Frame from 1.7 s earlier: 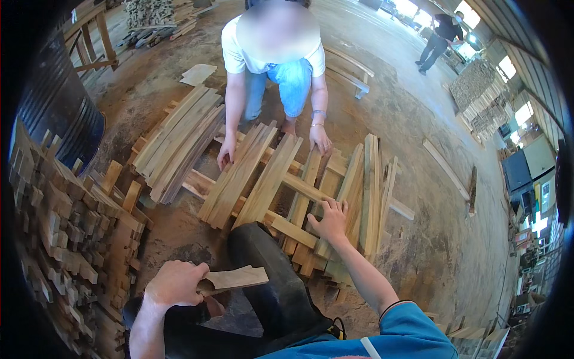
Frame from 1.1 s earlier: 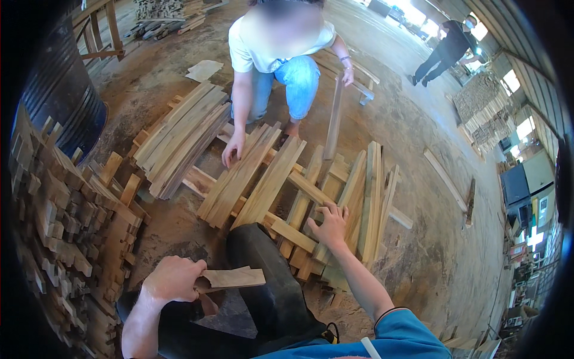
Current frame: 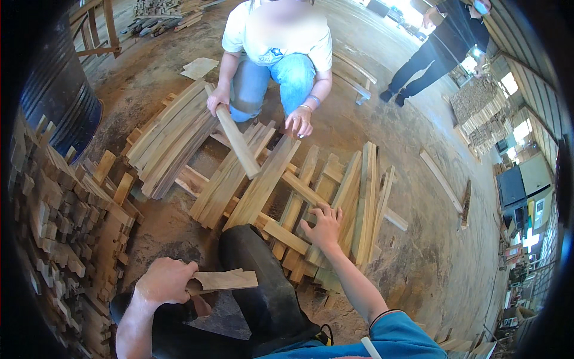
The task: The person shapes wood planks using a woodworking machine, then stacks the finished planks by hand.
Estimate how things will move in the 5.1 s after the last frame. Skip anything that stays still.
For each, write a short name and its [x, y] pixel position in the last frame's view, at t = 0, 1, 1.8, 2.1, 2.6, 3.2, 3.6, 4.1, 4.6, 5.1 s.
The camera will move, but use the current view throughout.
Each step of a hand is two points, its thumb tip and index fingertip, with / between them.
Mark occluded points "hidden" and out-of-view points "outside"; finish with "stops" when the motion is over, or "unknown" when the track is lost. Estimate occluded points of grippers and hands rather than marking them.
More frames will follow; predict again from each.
left hand: [188, 294]/[190, 276] [187, 291]/[190, 274] [179, 286]/[185, 270] stops

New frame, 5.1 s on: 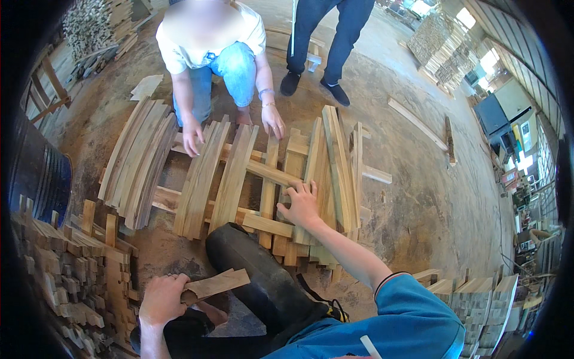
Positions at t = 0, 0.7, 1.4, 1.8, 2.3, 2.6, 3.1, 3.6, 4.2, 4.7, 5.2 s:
bunch of short wood pieces: [217, 285] [218, 284] [217, 284] [218, 284] [218, 284] [218, 284] [218, 284] [218, 284] [217, 284] [219, 285] [145, 202]
left hand: [183, 303]/[185, 284] [183, 303]/[184, 286] [183, 304]/[185, 285] [183, 305]/[185, 287] [183, 306]/[184, 286] [183, 306]/[184, 286] [183, 305]/[184, 287] [183, 305]/[184, 287] [182, 305]/[185, 286] [185, 304]/[186, 287] [153, 263]/[154, 238]

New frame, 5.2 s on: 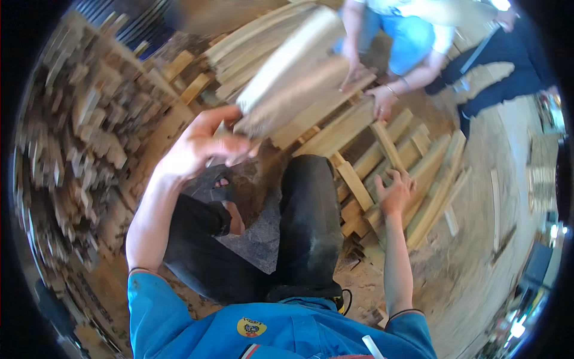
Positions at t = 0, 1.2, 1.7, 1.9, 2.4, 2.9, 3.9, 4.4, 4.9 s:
right hand: [379, 177]/[390, 173] [374, 178]/[383, 172] [372, 184]/[379, 181] [376, 187]/[381, 185] [377, 180]/[386, 175] [372, 173]/[383, 166] [376, 178]/[381, 182] stops

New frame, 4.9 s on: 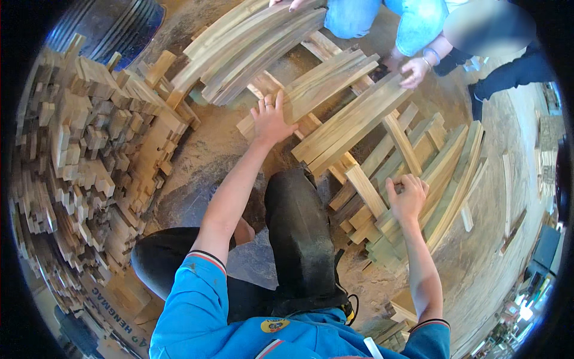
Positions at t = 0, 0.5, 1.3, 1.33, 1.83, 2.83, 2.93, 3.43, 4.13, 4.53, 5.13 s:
bundle of wooden planks: [308, 92] [308, 92] [294, 97] [294, 98] [194, 169] hidden hidden hidden hidden hidden hidden
left hand: [296, 125]/[279, 89] [289, 133]/[275, 98] [300, 127]/[283, 91] [300, 128]/[283, 92] [235, 211]/[207, 164] unknown
right hand: [391, 180]/[398, 186] [391, 179]/[398, 184] [388, 185]/[396, 194] [389, 185]/[397, 194] [373, 188]/[383, 189] unknown

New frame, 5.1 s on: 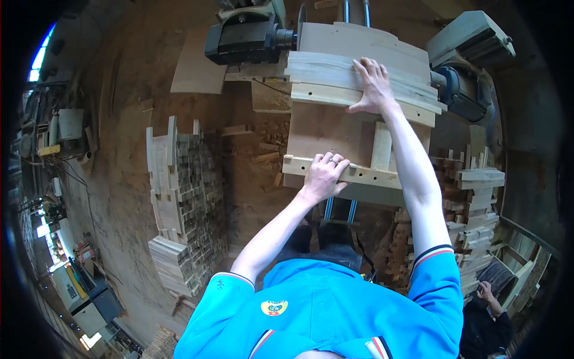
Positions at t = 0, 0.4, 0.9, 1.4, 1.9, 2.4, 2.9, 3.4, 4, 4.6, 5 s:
bundle of wooden planks: [363, 79] [371, 51] [368, 112] [357, 165] [369, 282] [282, 237] [283, 231] [279, 234] [295, 158] [322, 49] [348, 43]
wooden sliding saw table: [361, 106] [367, 79] [364, 144] [347, 212] [347, 212] [347, 212] [347, 212] [346, 206] [360, 126] [366, 34] [366, 31]
bundle of short plank offcuts: hidden hidden hidden hidden hidden hidden hidden hidden hidden [266, 47] [243, 130]
left hand: [345, 185]/[347, 164] [352, 144]/[352, 123] [328, 215]/[333, 198] [319, 260]/[320, 243] [282, 275]/[261, 255] [267, 238]/[282, 220] [223, 225]/[208, 221] [232, 236]/[220, 218] [236, 166]/[248, 132] [253, 62]/[269, 32] [245, 153]/[231, 120]
right hand: [352, 108]/[357, 60] [350, 75]/[359, 33] [345, 124]/[344, 93] [341, 180]/[343, 140] [287, 301]/[292, 274] [282, 241]/[293, 223] [284, 239]/[296, 220] [316, 266]/[319, 229] [331, 197]/[329, 146] [342, 80]/[336, 34] [333, 60]/[342, 23]

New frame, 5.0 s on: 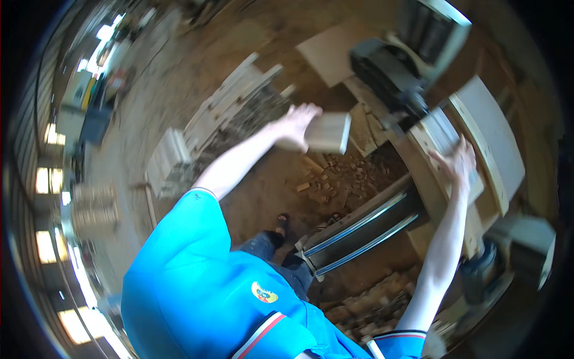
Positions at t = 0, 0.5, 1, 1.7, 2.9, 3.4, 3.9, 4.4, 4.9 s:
bundle of wooden planks: [450, 151] [401, 205] [335, 226] [192, 141] hidden hidden hidden hidden hidden
wooden sliding saw table: [471, 157] [427, 204] [347, 267] stops
bundle of short plank offcuts: [316, 132] [221, 272] [217, 260] [216, 273] [273, 239] [260, 261] [279, 325] [391, 353] [398, 353]
left hand: [300, 149]/[315, 115] [224, 276]/[215, 264] [220, 262]/[212, 254] [218, 273]/[214, 275] [267, 229]/[275, 246] [252, 256]/[272, 268] [273, 326]/[297, 329] [395, 357]/[395, 351] [400, 357]/[398, 352]
right hand: [428, 151]/[461, 131] [397, 213]/[411, 180] [327, 241]/[348, 206] [186, 142]/[195, 140] [189, 148]/[192, 148] [188, 209]/[188, 207] [209, 281]/[209, 275] [228, 315]/[228, 309] [227, 316]/[225, 309]

